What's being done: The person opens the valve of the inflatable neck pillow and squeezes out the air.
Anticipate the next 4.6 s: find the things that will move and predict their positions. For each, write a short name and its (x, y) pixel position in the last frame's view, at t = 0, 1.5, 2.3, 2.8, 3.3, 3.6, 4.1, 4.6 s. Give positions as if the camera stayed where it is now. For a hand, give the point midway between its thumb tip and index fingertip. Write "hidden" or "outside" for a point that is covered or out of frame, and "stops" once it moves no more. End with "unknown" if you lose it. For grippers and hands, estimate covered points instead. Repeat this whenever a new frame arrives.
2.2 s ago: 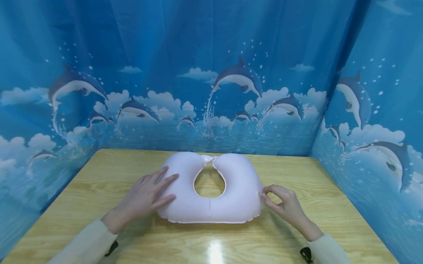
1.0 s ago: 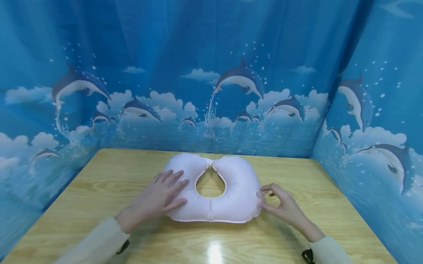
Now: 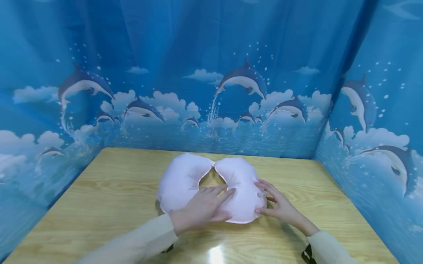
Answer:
left hand: (233, 203) (239, 203) (238, 204) (237, 204) (235, 205) (235, 205) (231, 200) (204, 175)

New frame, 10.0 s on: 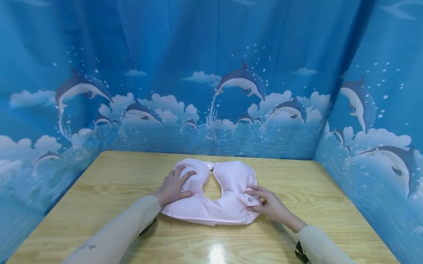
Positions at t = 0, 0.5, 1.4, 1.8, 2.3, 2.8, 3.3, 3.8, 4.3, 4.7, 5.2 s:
left hand: (195, 183) (194, 186) (196, 188) (198, 189) stops

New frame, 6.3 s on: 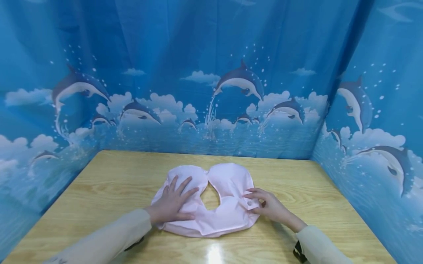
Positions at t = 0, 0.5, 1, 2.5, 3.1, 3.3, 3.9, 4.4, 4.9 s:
pale pink inflatable neck pillow: (207, 201) (208, 200) (207, 201) (208, 197) (210, 196) stops
left hand: (196, 203) (196, 200) (198, 203) (199, 199) (198, 194) (198, 192) (196, 190) stops

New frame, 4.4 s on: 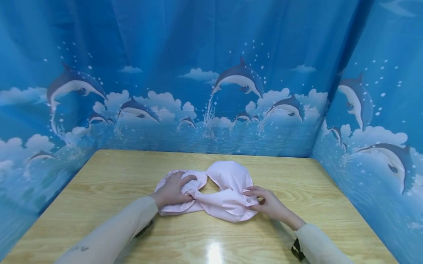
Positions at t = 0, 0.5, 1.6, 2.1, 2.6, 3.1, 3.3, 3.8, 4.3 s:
left hand: (195, 189) (194, 188) (190, 191) (193, 190) (202, 197) (202, 200) (205, 198) (215, 196) (217, 196)

